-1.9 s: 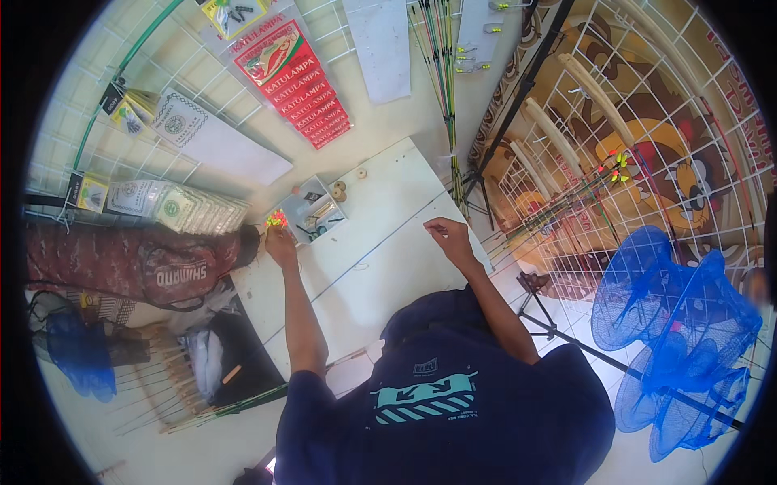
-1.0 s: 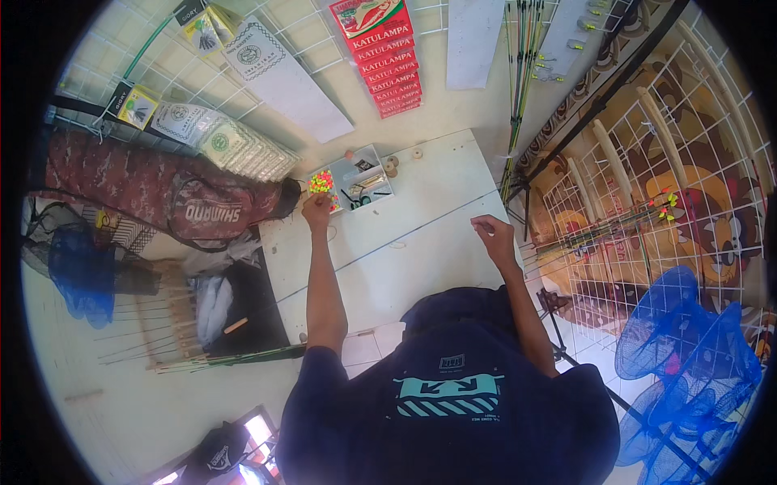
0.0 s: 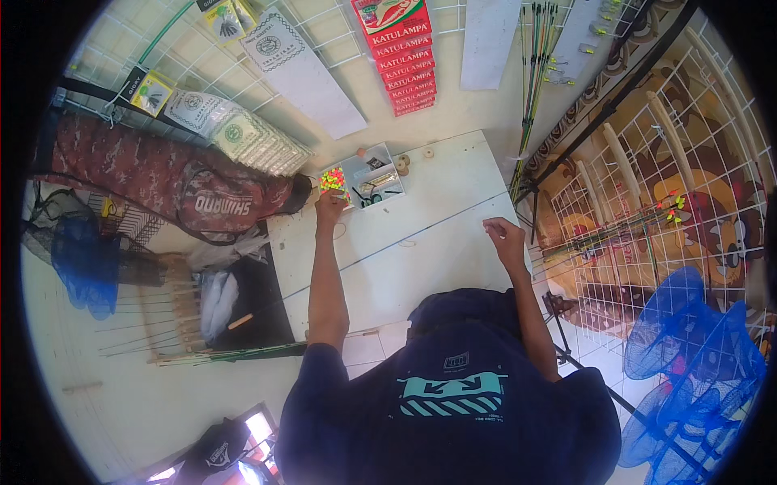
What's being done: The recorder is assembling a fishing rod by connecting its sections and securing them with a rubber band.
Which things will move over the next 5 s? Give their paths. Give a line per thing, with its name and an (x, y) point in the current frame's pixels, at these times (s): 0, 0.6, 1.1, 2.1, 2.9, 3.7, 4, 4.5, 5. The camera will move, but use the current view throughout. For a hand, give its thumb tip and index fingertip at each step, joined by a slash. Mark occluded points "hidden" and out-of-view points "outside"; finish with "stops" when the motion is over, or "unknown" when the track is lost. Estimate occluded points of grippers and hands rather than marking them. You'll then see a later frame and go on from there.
small red-orange float bead: hidden hidden (394, 201) (473, 236) (473, 238) (478, 236) (479, 237) (479, 238) (483, 244)
left hand: (343, 204)/(340, 195) (342, 204)/(340, 201) (385, 200)/(388, 198) (467, 239)/(472, 235) (468, 239)/(470, 236) (468, 235)/(475, 232) (470, 237)/(477, 235) (472, 240)/(477, 237) (477, 247)/(479, 243)
right hand: (486, 227)/(484, 222) (483, 226)/(482, 221) (485, 224)/(484, 218) (480, 239)/(484, 231) (482, 239)/(486, 235) (488, 239)/(491, 234) (491, 242)/(495, 237) (490, 246)/(495, 240) (489, 249)/(493, 242)

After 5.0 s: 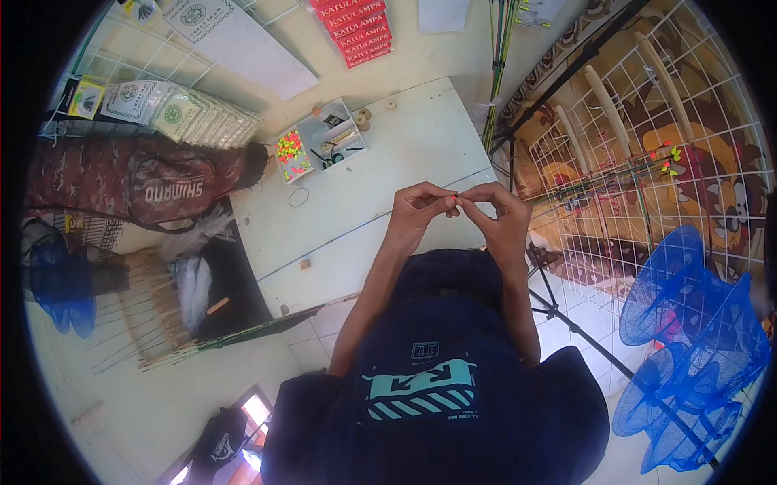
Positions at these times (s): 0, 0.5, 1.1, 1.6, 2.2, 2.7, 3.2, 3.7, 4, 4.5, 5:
small red-orange float bead: (456, 196) (457, 199) (455, 203) (452, 197) (461, 181) hidden hidden hidden hidden (472, 178) (472, 175)
left hand: (449, 200)/(452, 196) (450, 200)/(453, 198) (443, 195)/(442, 197) (376, 163)/(389, 166) (379, 148)/(392, 152) (473, 160)/(472, 164) (473, 157)/(469, 164) (473, 156)/(470, 165) (472, 150)/(473, 157) (477, 161)/(474, 155) (476, 159)/(477, 163)
right hand: (463, 202)/(467, 194) (461, 206)/(466, 196) (452, 209)/(457, 195) (457, 200)/(458, 189) (473, 188)/(472, 177) (478, 183)/(479, 177) (471, 183)/(480, 174) (473, 185)/(472, 174) (479, 183)/(478, 176) (480, 183)/(479, 173) (482, 174)/(484, 162)

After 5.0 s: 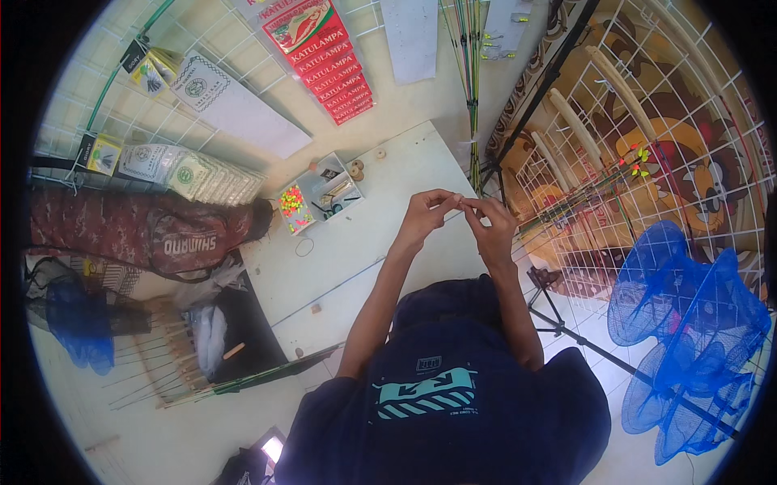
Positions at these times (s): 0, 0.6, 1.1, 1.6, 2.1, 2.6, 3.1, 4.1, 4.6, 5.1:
small red-orange float bead: (457, 212) (457, 209) (463, 208) (465, 215) (463, 214) (441, 208) (428, 210) (424, 214) (419, 212) (409, 212)
left hand: (458, 197)/(461, 201) (438, 183)/(434, 172) (408, 163)/(398, 151) (376, 160)/(366, 152) (350, 192)/(345, 185) (339, 226)/(337, 221) (335, 236)/(331, 231) (427, 218)/(424, 212) (419, 216)/(416, 209) (409, 216)/(404, 209)
right hand: (466, 210)/(466, 199) (465, 206)/(465, 202) (469, 207)/(469, 206) (471, 209)/(469, 208) (467, 213)/(463, 211) (444, 211)/(444, 205) (429, 213)/(428, 205) (440, 209)/(442, 201) (442, 207)/(445, 202) (445, 205)/(448, 201)

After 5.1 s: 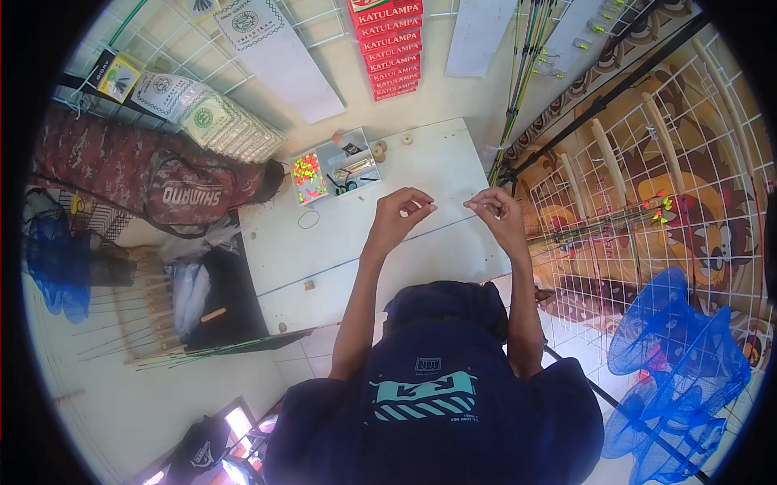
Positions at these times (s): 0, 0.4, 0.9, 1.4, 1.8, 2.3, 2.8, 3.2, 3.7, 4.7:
small red-orange float bead: (433, 206) (428, 207) (424, 207) (433, 205) (434, 202) (439, 200) (450, 187) (468, 181) (471, 177) hidden
left hand: (432, 210)/(428, 202) (427, 211)/(424, 204) (422, 210)/(420, 204) (431, 210)/(433, 204) (433, 214)/(428, 192) (395, 177)/(398, 167) (359, 163)/(351, 149) (360, 164)/(348, 145) (368, 167)/(360, 152) (441, 232)/(436, 230)
right hand: (471, 206)/(475, 203) (473, 207)/(476, 204) (474, 206)/(477, 203) (443, 212)/(443, 192) (443, 205)/(438, 199) (448, 204)/(442, 198) (454, 189)/(455, 185) (473, 182)/(473, 176) (487, 187)/(488, 179) (447, 250)/(443, 249)

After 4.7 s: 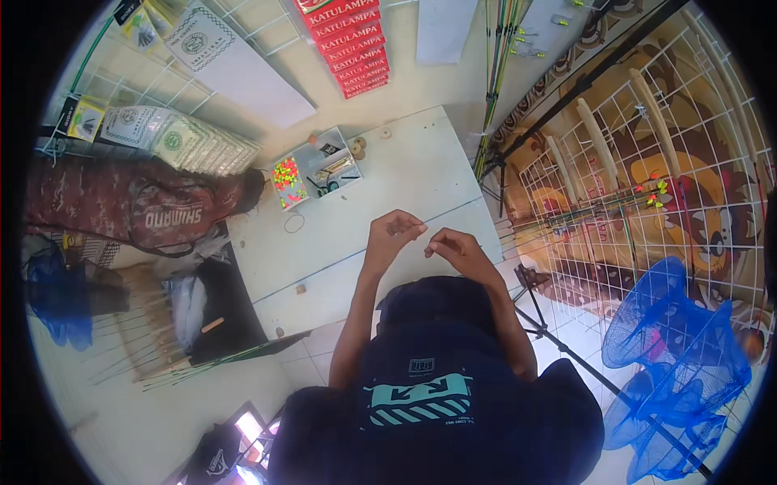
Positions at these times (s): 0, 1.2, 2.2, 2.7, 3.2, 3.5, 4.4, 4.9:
thin blue fishing rod with wooden handle: (344, 258) (344, 258) (355, 250) (354, 251) (352, 250) (353, 250) (332, 268) (331, 299)
small red-orange float bead: hidden hidden hidden hidden hidden hidden (548, 155) (569, 161)
left hand: (424, 228)/(419, 226) (446, 213)/(443, 213) (316, 243)/(318, 243) (315, 254)/(316, 254) (319, 264)/(318, 265) (320, 266)/(320, 268) (464, 198)/(463, 174) (463, 204)/(460, 201)
right hand: (431, 247)/(428, 245) (516, 230)/(519, 222) (465, 212)/(467, 210) (468, 206)/(469, 203) (468, 203)/(469, 200) (469, 202)/(469, 199) (482, 192)/(475, 184) (491, 205)/(483, 196)

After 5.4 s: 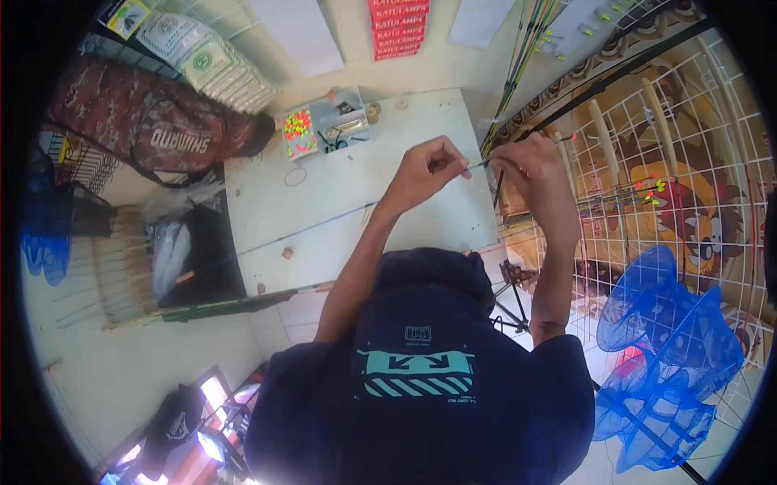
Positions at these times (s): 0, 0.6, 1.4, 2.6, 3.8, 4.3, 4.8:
small red-orange float bead: (574, 137) (573, 127) (567, 134) (575, 148) (575, 153) (575, 154) (576, 160)
left hand: (462, 165)/(459, 166) (466, 176)/(465, 170) (454, 183)/(447, 181) (464, 194)/(453, 197) (463, 196)/(451, 200) (462, 195)/(452, 199) (468, 199)/(454, 202)
right hand: (502, 164)/(501, 156) (497, 168)/(497, 157) (493, 171)/(492, 163) (499, 183)/(493, 175) (488, 175)/(489, 167) (488, 179)/(488, 173) (494, 181)/(492, 179)

